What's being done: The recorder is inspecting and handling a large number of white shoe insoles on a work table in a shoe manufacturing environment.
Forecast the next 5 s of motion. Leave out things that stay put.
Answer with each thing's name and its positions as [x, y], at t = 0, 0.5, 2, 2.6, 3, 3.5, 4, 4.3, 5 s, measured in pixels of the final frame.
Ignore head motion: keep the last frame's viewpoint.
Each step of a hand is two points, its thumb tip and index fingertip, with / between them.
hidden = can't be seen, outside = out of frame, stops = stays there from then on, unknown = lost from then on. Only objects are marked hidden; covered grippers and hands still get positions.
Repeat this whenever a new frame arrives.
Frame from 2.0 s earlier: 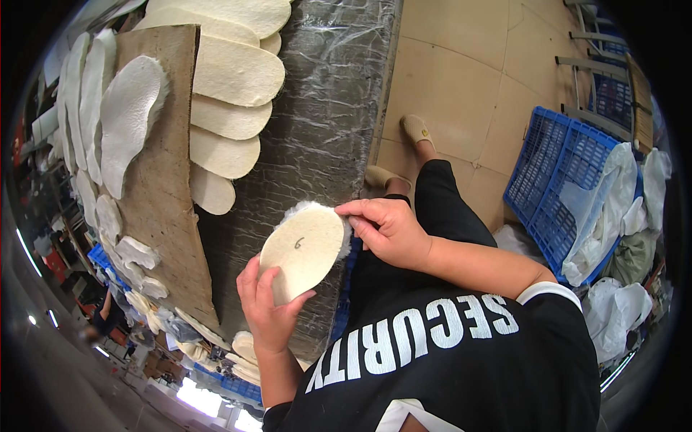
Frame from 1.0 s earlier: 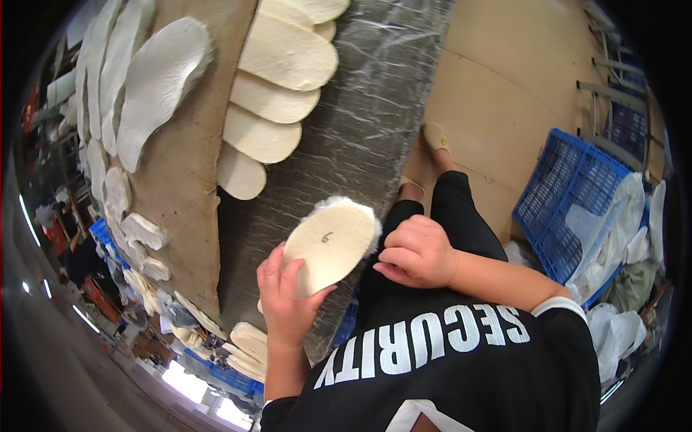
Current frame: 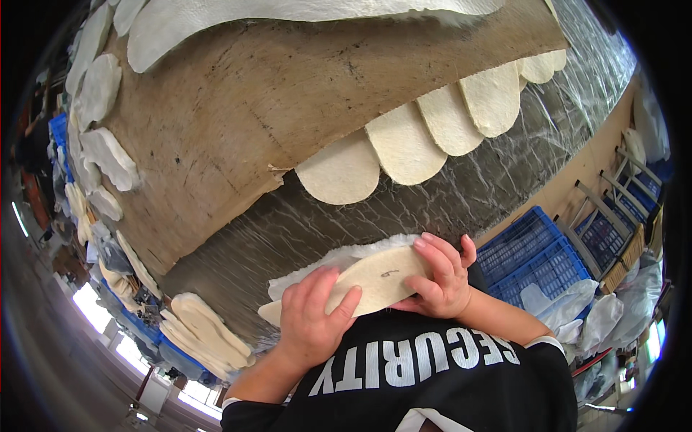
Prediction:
cream insole with white fleece lining: [351, 281] [340, 281] [362, 271] [368, 266] [362, 265] [347, 272] [312, 298] [313, 299] [280, 336]
left hand: [353, 315]/[356, 290] [342, 307]/[359, 298] [365, 307]/[369, 278] [365, 309]/[368, 276] [362, 311]/[365, 274] [359, 320]/[358, 276] [268, 315]/[251, 294] [264, 304]/[250, 289] [258, 304]/[264, 295]
right hand: [390, 305]/[412, 280] [396, 253]/[380, 237] [390, 231]/[393, 228] [408, 302]/[422, 270] [403, 296]/[413, 276] [386, 311]/[368, 277] [359, 325]/[326, 290] [313, 335]/[274, 316] [304, 343]/[261, 347]

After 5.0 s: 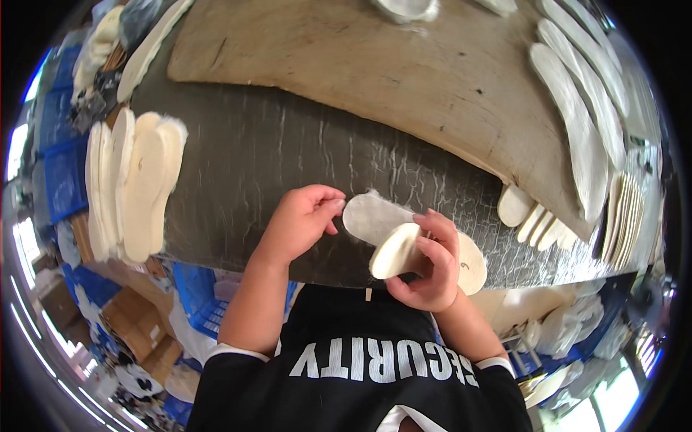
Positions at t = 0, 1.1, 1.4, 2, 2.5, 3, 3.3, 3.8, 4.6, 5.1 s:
cream insole with white fleece lining: [409, 246] [397, 239] [399, 238] [400, 232] [400, 223] [399, 225] [415, 248] [409, 248] [413, 247] [405, 246]
left hand: [341, 201]/[346, 200] [355, 217]/[359, 222] [356, 220]/[358, 225] [349, 223]/[348, 221] [352, 218]/[354, 213] [359, 223]/[360, 222] [361, 235]/[364, 234] [376, 252]/[364, 236] [377, 233]/[370, 227] [365, 239]/[350, 238]
right hand: [384, 274]/[410, 241] [385, 257]/[395, 209] [386, 256]/[397, 210] [381, 247]/[400, 213] [380, 222]/[381, 195] [391, 223]/[393, 206] [396, 238]/[398, 231] [382, 223]/[390, 230] [384, 212]/[394, 226] [388, 266]/[389, 233]

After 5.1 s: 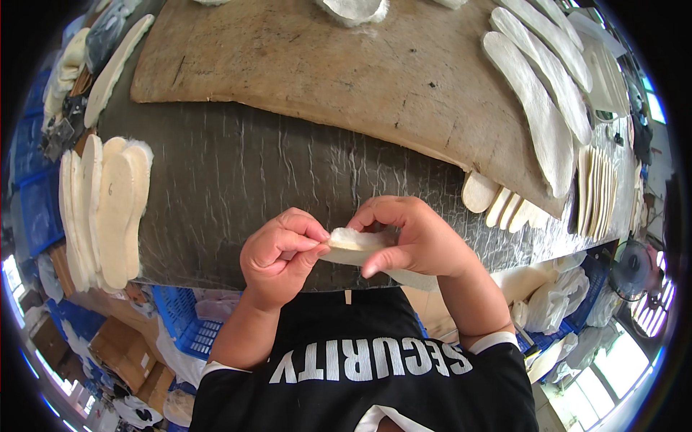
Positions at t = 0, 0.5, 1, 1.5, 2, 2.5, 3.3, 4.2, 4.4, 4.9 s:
cream insole with white fleece lining: [370, 248] [380, 270] [387, 298] [385, 304] [413, 274] [451, 316] [444, 329] [424, 339] [417, 337] [411, 352]
left hand: [329, 245]/[314, 247] [338, 291]/[327, 274] [352, 323]/[338, 307] [357, 284]/[345, 251] [411, 299]/[399, 235] [439, 310]/[460, 273] [440, 335]/[450, 333] [402, 339]/[414, 343] [398, 339]/[410, 344] [385, 363]/[400, 366]
right hand: [355, 270]/[353, 237] [377, 298]/[379, 236] [388, 325]/[393, 286] [390, 310]/[401, 272] [420, 242]/[391, 235] [421, 267]/[393, 271] [411, 303]/[409, 318] [432, 305]/[410, 315] [414, 328]/[413, 327] [410, 355]/[408, 346]

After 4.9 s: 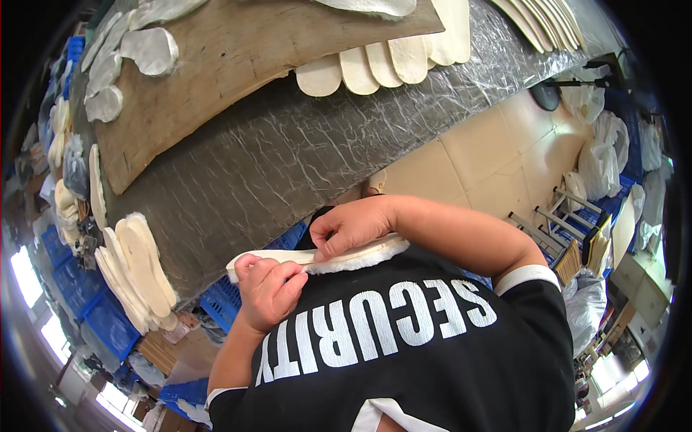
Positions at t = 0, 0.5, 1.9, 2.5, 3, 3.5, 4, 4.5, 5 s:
cream insole with white fleece lining: [322, 261] [311, 241] [299, 261] [299, 264] [300, 258] [303, 251] [308, 253] [279, 243] [261, 240]
left hand: [297, 279]/[302, 277] [285, 252]/[287, 247] [280, 266]/[284, 265] [287, 260]/[283, 261] [288, 259]/[284, 261] [292, 254]/[289, 253] [295, 255]/[299, 252] [269, 245]/[264, 242] [254, 242]/[250, 240]
right hand: [315, 264]/[328, 257] [297, 246]/[315, 234] [309, 243]/[315, 243] [313, 251]/[324, 249] [330, 270]/[329, 251] [321, 260]/[323, 241] [304, 238]/[309, 232] [273, 230]/[279, 226] [251, 227]/[266, 226]

